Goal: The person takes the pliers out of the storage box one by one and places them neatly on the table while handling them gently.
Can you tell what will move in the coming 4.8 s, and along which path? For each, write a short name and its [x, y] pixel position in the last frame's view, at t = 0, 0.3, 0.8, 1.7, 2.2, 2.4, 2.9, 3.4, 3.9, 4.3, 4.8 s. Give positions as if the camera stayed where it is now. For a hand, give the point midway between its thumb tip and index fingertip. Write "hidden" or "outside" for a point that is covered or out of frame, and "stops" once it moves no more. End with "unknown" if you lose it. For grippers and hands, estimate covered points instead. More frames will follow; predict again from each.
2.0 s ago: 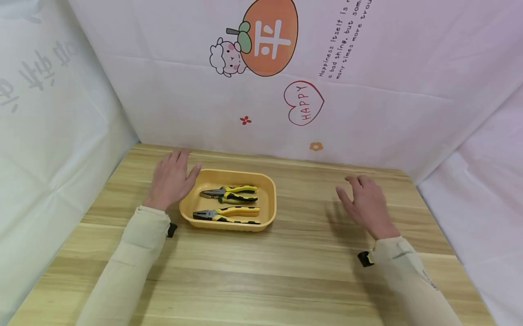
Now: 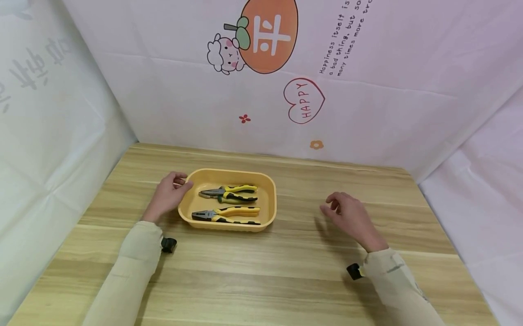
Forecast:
right hand: [329, 206] [324, 207] [316, 207] [300, 203] [287, 196] [280, 194] [266, 188] [256, 188] [251, 189] [248, 189] [244, 190]

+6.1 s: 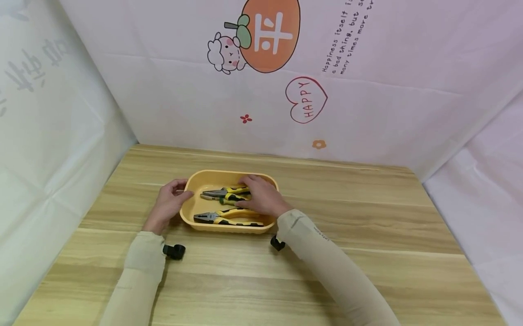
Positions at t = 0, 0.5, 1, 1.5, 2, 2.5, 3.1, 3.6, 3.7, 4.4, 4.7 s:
yellow and black needle-nose pliers: [230, 194] [231, 193] [231, 193] [232, 192] [232, 189] [231, 184] [236, 183] [247, 183] [251, 183] [273, 182] [280, 184]
right hand: [241, 193] [242, 195] [242, 196] [243, 195] [242, 192] [243, 188] [247, 187] [259, 187] [262, 187] [284, 187] [290, 190]

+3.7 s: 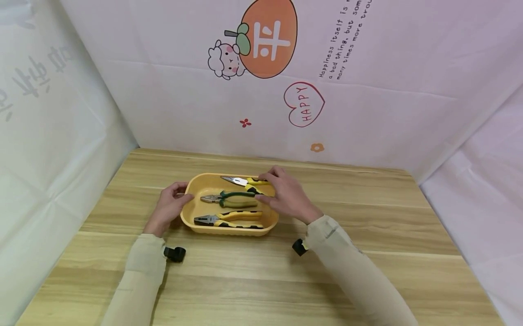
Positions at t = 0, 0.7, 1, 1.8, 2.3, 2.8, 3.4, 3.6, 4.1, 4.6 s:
yellow and black needle-nose pliers: [250, 185] [272, 184] [278, 186] [296, 182] [303, 182] [307, 185] [304, 192] [304, 194] [303, 199] [302, 202]
right hand: [262, 189] [283, 189] [289, 192] [304, 190] [310, 190] [313, 194] [310, 202] [309, 204] [308, 208] [307, 211]

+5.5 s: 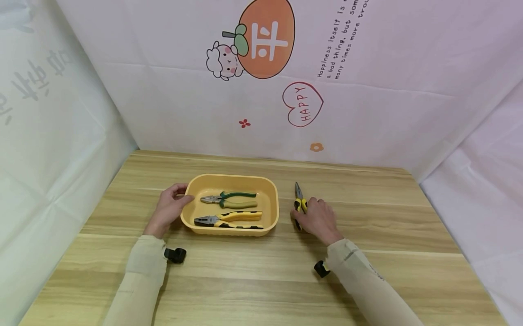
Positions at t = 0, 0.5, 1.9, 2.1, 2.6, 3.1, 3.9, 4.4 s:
right hand: [306, 212] [305, 213] [302, 213] [301, 214] [305, 209] [309, 198] [307, 187] [293, 189]

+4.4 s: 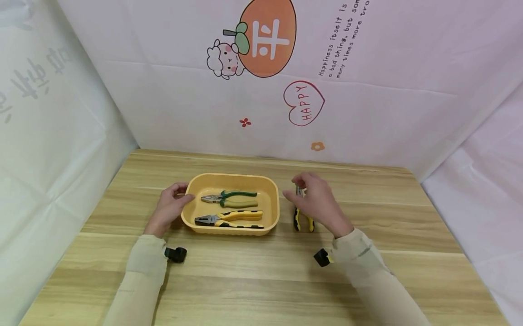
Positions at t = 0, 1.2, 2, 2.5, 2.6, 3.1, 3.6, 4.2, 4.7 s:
right hand: [294, 188] [260, 196] [247, 206] [243, 214] stops

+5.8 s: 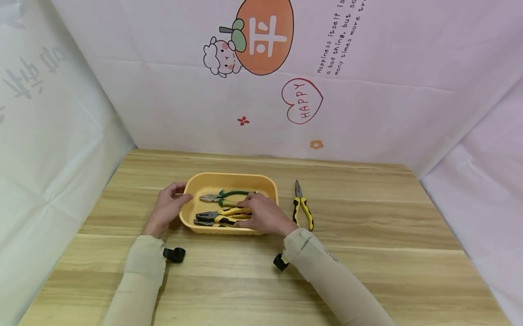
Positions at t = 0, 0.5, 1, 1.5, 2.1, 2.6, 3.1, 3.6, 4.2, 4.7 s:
yellow and black combination pliers: [227, 216] [227, 216] [227, 216] [228, 216] [229, 210] [230, 205] [235, 196] [240, 192] [255, 188] [264, 187]
right hand: [241, 216] [241, 217] [239, 217] [239, 216] [238, 213] [239, 209] [244, 200] [250, 196] [265, 192] [274, 192]

